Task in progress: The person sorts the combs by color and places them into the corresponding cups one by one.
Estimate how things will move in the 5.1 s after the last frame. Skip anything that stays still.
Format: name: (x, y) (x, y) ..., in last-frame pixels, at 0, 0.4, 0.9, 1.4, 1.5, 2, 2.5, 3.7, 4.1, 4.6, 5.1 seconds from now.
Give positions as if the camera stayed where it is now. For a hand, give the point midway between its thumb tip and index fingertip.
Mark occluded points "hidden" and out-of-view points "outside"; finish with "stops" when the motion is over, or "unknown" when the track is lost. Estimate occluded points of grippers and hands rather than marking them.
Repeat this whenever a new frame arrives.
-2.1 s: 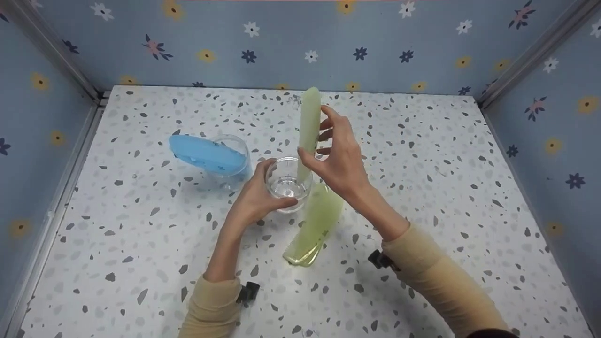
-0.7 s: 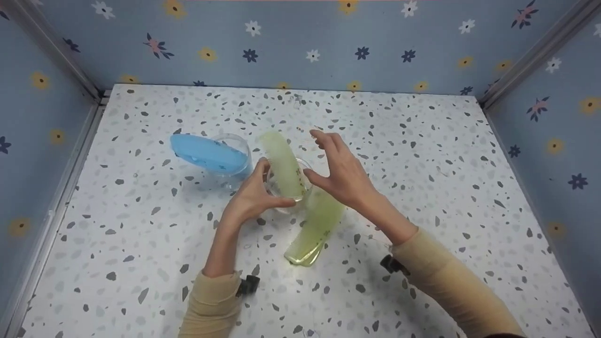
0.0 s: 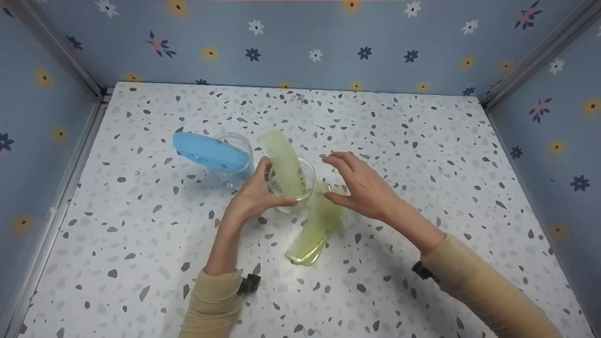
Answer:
translucent green comb with yellow print: (317, 224) (317, 224) (317, 224) (317, 224) (317, 224) (313, 229) (314, 229) (325, 210) (328, 186) (322, 166) (308, 152)
right hand: (317, 172) (320, 188) (317, 207) (311, 221) (311, 222) (311, 223) (313, 224) (326, 203) (326, 184) (316, 165) (300, 154)

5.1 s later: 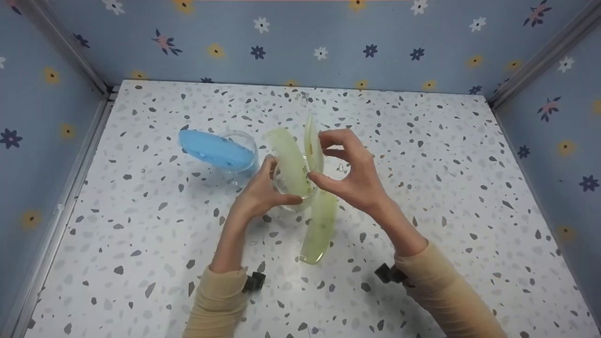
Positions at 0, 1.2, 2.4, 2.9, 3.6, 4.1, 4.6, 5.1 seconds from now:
translucent green comb with yellow print: (314, 150) (291, 168) (283, 165) stops
right hand: (306, 152) (290, 165) (314, 183) (317, 206) (316, 222) stops

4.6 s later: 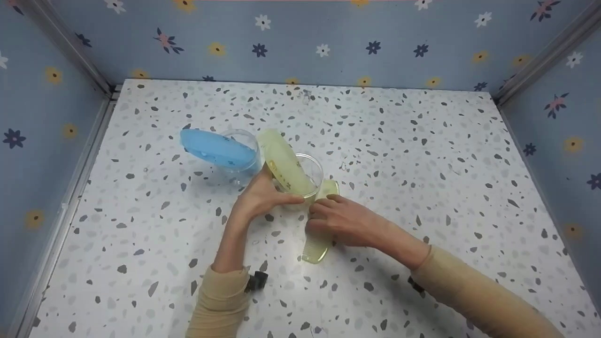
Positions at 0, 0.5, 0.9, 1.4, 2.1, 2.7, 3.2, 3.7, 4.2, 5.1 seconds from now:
translucent green comb: (321, 226) (322, 226) (322, 225) (324, 225) (336, 213) (343, 199) (344, 185) (343, 172) (346, 154) (322, 144)
right hand: (314, 224) (315, 224) (316, 222) (320, 222) (333, 207) (339, 195) (338, 182) (336, 172) (337, 154) (312, 146)

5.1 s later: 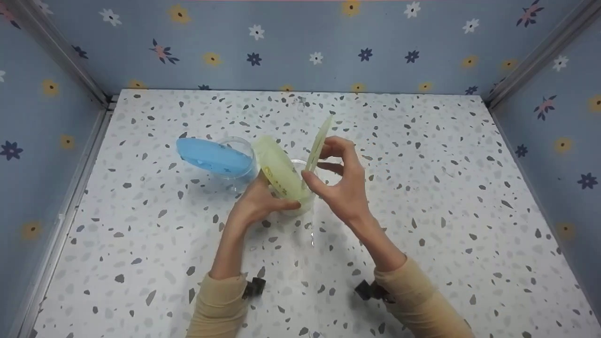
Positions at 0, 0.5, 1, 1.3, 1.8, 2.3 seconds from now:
translucent green comb: (316, 150) (301, 162) (279, 170) stops
right hand: (306, 152) (304, 154) (316, 150) (330, 152) (348, 155) unknown

